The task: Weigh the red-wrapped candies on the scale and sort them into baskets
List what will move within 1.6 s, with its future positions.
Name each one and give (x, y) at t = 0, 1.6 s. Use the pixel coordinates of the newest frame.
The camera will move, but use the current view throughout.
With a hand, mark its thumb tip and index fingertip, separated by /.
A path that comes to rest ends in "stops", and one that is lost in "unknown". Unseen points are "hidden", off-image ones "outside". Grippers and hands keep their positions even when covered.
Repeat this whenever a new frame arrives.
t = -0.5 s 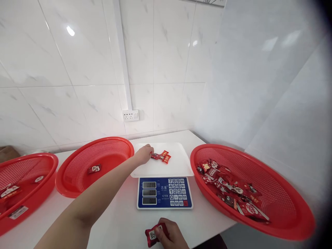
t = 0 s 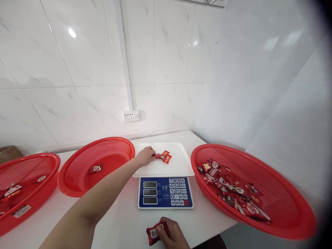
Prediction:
bunch of small red and orange candies: (162, 157) (99, 165)
left hand: (156, 158)/(156, 154) (130, 154)/(128, 150)

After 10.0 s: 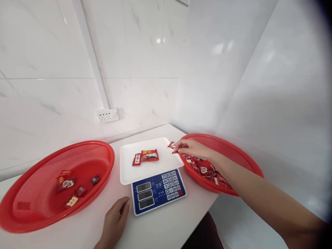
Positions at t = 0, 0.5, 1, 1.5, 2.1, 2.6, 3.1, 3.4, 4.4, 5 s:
red candy with round white logo: (174, 146) (145, 167) stops
bunch of small red candies: (176, 149) (161, 159) (162, 163) (161, 163) (151, 160) (154, 162) (158, 164) stops
dark red candy: hidden hidden hidden hidden hidden hidden hidden hidden (214, 145) (163, 147)
right hand: (178, 150)/(176, 149) (162, 160)/(152, 156) (163, 164)/(155, 161) (162, 166)/(156, 160) (149, 161)/(144, 159) (146, 168)/(142, 160) (170, 155)/(165, 146) (203, 170)/(195, 155) (208, 145)/(207, 137) (160, 152)/(157, 144)

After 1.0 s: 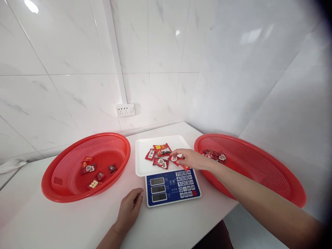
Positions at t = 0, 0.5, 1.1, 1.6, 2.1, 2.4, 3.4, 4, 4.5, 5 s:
bunch of small red candies: (177, 160) (177, 160) (166, 157) (170, 159) (174, 161) stops
dark red candy: hidden hidden hidden hidden hidden hidden (238, 148) (179, 144) (181, 147) (224, 153)
right hand: (178, 161)/(170, 157) (177, 163)/(170, 156) (164, 157)/(159, 154) (161, 163)/(156, 155) (187, 153)/(181, 143) (222, 173)/(213, 157) (231, 147)/(230, 138) (176, 149)/(173, 141) (178, 151)/(175, 144) (222, 154)/(219, 147)

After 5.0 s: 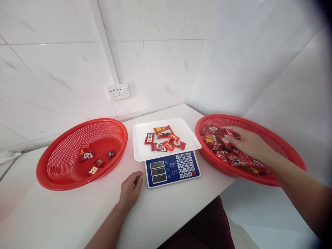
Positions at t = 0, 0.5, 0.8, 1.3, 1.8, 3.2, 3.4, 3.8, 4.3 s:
red and yellow candy packet: (163, 131) (163, 131) (163, 131) (163, 131) (163, 131) (163, 131) (163, 131) (160, 132) (156, 132)
left hand: (142, 176)/(144, 175) (141, 175)/(142, 174) (141, 175)/(142, 175) (141, 175)/(142, 175) (141, 177)/(143, 176) (155, 159)/(156, 150) (178, 139)/(175, 129) (171, 137)/(167, 132) (178, 143)/(173, 134)
right hand: (226, 135)/(222, 128) (246, 144)/(243, 136) (237, 143)/(233, 136) (167, 138)/(163, 134) (152, 138)/(146, 139) (183, 195)/(177, 194) (185, 192)/(179, 191) stops

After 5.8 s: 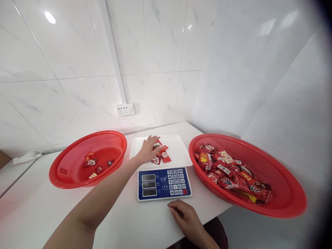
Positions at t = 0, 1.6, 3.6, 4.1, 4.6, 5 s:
red plastic basket: (89, 159) (89, 159) hidden outside stops
red plastic basket: hidden (22, 169) (22, 169) (59, 163) (72, 161) (82, 158)
left hand: (162, 147)/(160, 139) (121, 173)/(118, 159) unknown

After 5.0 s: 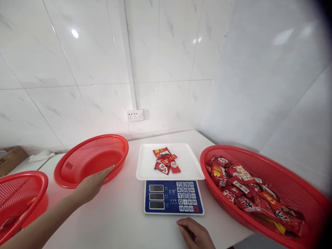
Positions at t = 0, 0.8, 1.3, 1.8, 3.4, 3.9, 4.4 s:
red and yellow candy packet: (161, 152) (161, 152) (161, 152) (161, 152) (161, 152) (165, 151) (138, 141)
red candy with round white logo: (162, 167) (163, 168) (155, 162) (131, 164) stops
small red-orange candy: (173, 157) (173, 157) (173, 157) (174, 157) hidden (96, 176) (96, 176)
red plastic basket: (92, 161) (106, 162) stops
left hand: (106, 177)/(113, 165) (163, 167)/(165, 163) (156, 163)/(158, 157) (178, 169)/(175, 158) (135, 144)/(132, 147) (167, 155)/(164, 147) (140, 145)/(137, 137)

